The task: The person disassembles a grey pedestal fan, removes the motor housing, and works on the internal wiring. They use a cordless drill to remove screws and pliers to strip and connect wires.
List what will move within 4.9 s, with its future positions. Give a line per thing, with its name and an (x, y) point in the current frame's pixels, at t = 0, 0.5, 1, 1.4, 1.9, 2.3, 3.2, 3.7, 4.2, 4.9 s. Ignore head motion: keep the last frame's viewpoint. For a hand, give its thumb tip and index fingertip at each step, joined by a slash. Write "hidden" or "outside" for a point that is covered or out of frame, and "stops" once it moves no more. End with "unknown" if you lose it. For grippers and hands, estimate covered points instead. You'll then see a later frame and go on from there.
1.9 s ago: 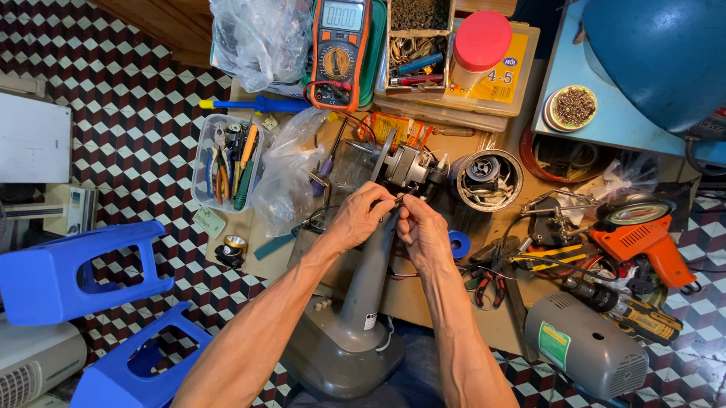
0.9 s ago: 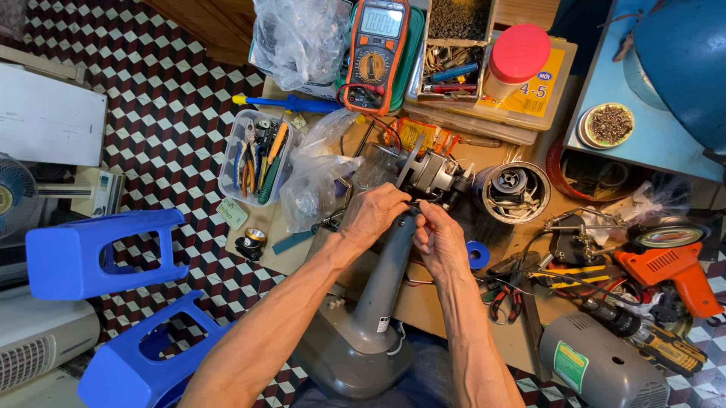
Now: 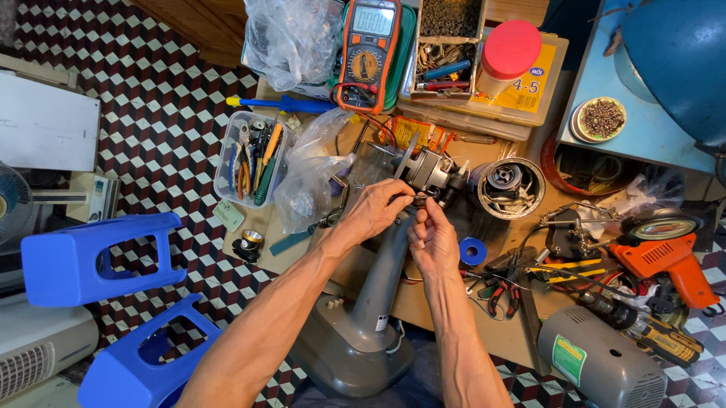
grey pedestal fan: (381, 280) (382, 280) (379, 278) (379, 276) (381, 278) (382, 288) (371, 312) (345, 307) (351, 294) (360, 296)
left hand: (408, 199)/(408, 195) (408, 202)/(409, 196) (407, 202)/(404, 200) (406, 200)/(407, 197) (387, 197)/(399, 178) (374, 235)/(373, 234) (273, 307)/(273, 299) (369, 255)/(358, 239) (389, 251)/(364, 229) (397, 253)/(370, 233)
right hand: (433, 201)/(425, 205) (436, 205)/(423, 202) (430, 205)/(420, 197) (430, 211)/(419, 200) (424, 236)/(415, 227) (448, 284)/(441, 295) (390, 341)/(388, 340) (377, 245)/(383, 233) (386, 208)/(395, 210) (398, 205)/(404, 199)

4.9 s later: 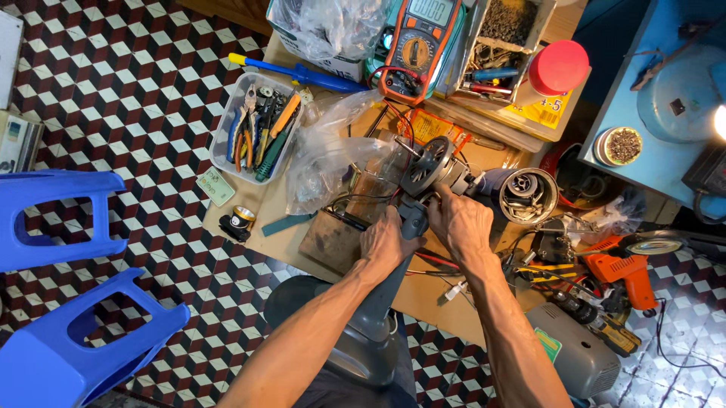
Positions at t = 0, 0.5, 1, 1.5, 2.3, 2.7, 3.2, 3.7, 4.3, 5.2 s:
grey pedestal fan: (389, 281) (383, 279) (384, 278) (384, 279) (406, 273) (410, 270) stops
left hand: (422, 242)/(396, 221) (417, 245)/(398, 229) (420, 246)/(400, 228) (420, 244)/(401, 227) (438, 219)/(439, 208) (443, 220)/(441, 213) (440, 215)/(431, 211) (440, 216)/(438, 210) (439, 210)/(433, 211) (435, 215)/(432, 208)
right hand: (436, 199)/(440, 193) (433, 206)/(432, 200) (432, 193)/(442, 200) (441, 193)/(448, 197) (467, 227)/(459, 223) (454, 214)/(449, 210) (455, 215)/(448, 208) (456, 211)/(447, 207) (450, 204)/(445, 207) (440, 208)/(433, 211)

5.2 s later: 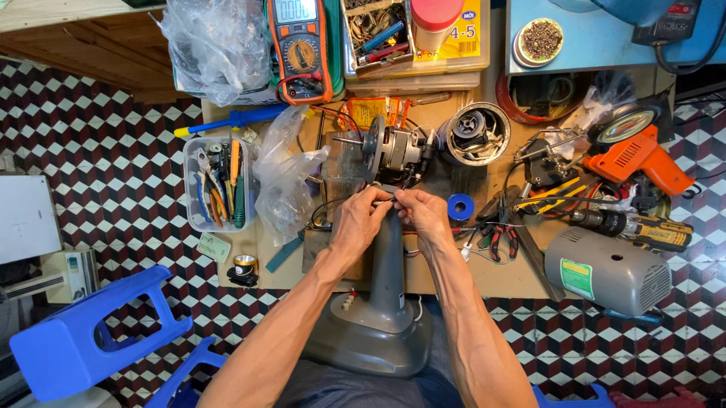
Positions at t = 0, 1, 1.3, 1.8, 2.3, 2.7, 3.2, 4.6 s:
grey pedestal fan: (387, 263) (390, 263) (388, 265) (390, 265) (391, 262) (392, 259) (386, 253) (398, 276)
left hand: (389, 204)/(384, 198) (384, 202)/(384, 192) (386, 200)/(385, 193) (385, 198)/(383, 192) (383, 195)/(385, 187) (387, 194)/(388, 184) (392, 185)/(388, 185) (383, 216)/(378, 211)
right hand: (399, 193)/(397, 198) (403, 194)/(399, 195) (402, 194)/(398, 196) (397, 194)/(397, 192) (400, 199)/(396, 189) (464, 254)/(460, 245) (488, 299)/(484, 289) (526, 317)/(512, 304)

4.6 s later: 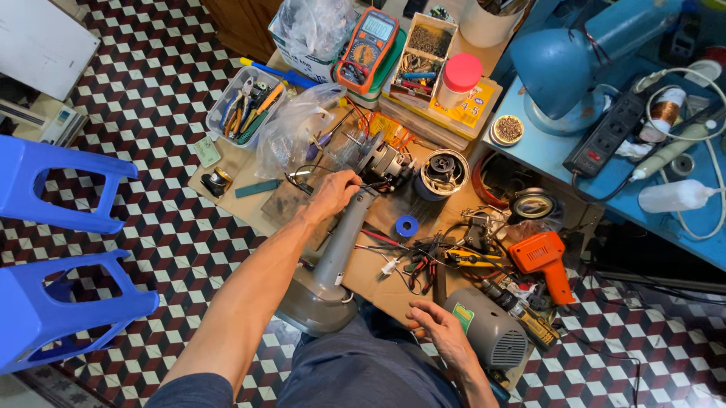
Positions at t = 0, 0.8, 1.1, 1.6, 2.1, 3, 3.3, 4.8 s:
left hand: (359, 187)/(358, 182) (351, 185)/(347, 176) (361, 179)/(365, 183) (366, 183)/(372, 182) (373, 182)/(371, 183) (373, 183)/(365, 184) (357, 186)/(352, 177) (368, 188)/(370, 183)
right hand: (417, 309)/(412, 304) (414, 302)/(412, 301) (416, 304)/(414, 304) (414, 306)/(414, 307) (416, 308)/(415, 308) (417, 310)/(418, 311) (415, 308)/(416, 310) (403, 283)/(402, 281)

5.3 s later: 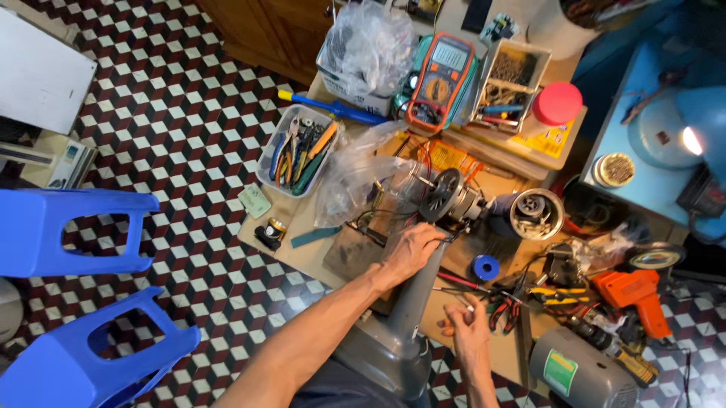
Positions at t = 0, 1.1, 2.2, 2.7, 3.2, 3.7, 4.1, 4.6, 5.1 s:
grey pedestal fan: (416, 289) (415, 286) (425, 273) (425, 273) (425, 273) (425, 273) (419, 281) stops
orange-handled pliers: hidden (282, 153) (441, 307) (462, 322) (465, 310) (494, 285) (480, 276) (473, 257) (470, 254)
left hand: (435, 242)/(440, 237) (286, 177)/(285, 175) (421, 334)/(422, 327) (439, 369)/(440, 337) (442, 336)/(440, 323) (459, 280)/(461, 272) (450, 238)/(451, 228) (450, 233)/(445, 229) (445, 231)/(445, 222)
right hand: (452, 309)/(462, 298) (427, 319)/(429, 314) (441, 307)/(432, 299) (445, 323)/(438, 329) (448, 302)/(442, 307) (472, 284)/(457, 278) (458, 278)/(443, 281) (450, 263)/(442, 266) (449, 261)/(442, 263)

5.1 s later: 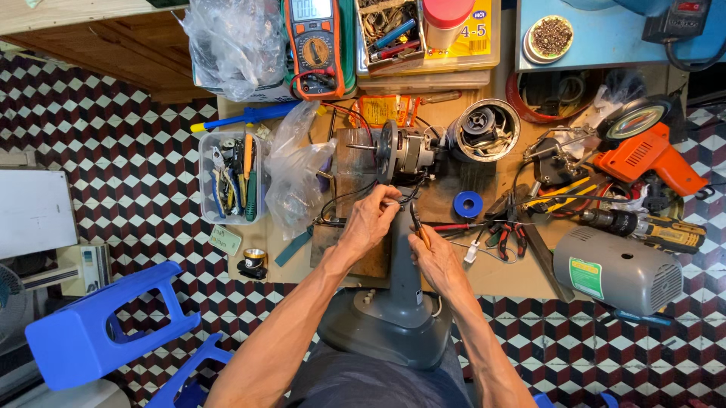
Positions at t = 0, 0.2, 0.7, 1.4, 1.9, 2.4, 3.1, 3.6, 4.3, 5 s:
right hand: (412, 236)/(411, 238) (411, 236)/(412, 239) (422, 242)/(429, 263) (420, 238)/(423, 243) (413, 247)/(412, 258) (424, 241)/(417, 244) (420, 239)/(415, 248) (419, 238)/(415, 252) (415, 232)/(418, 233) (424, 236)/(421, 219)

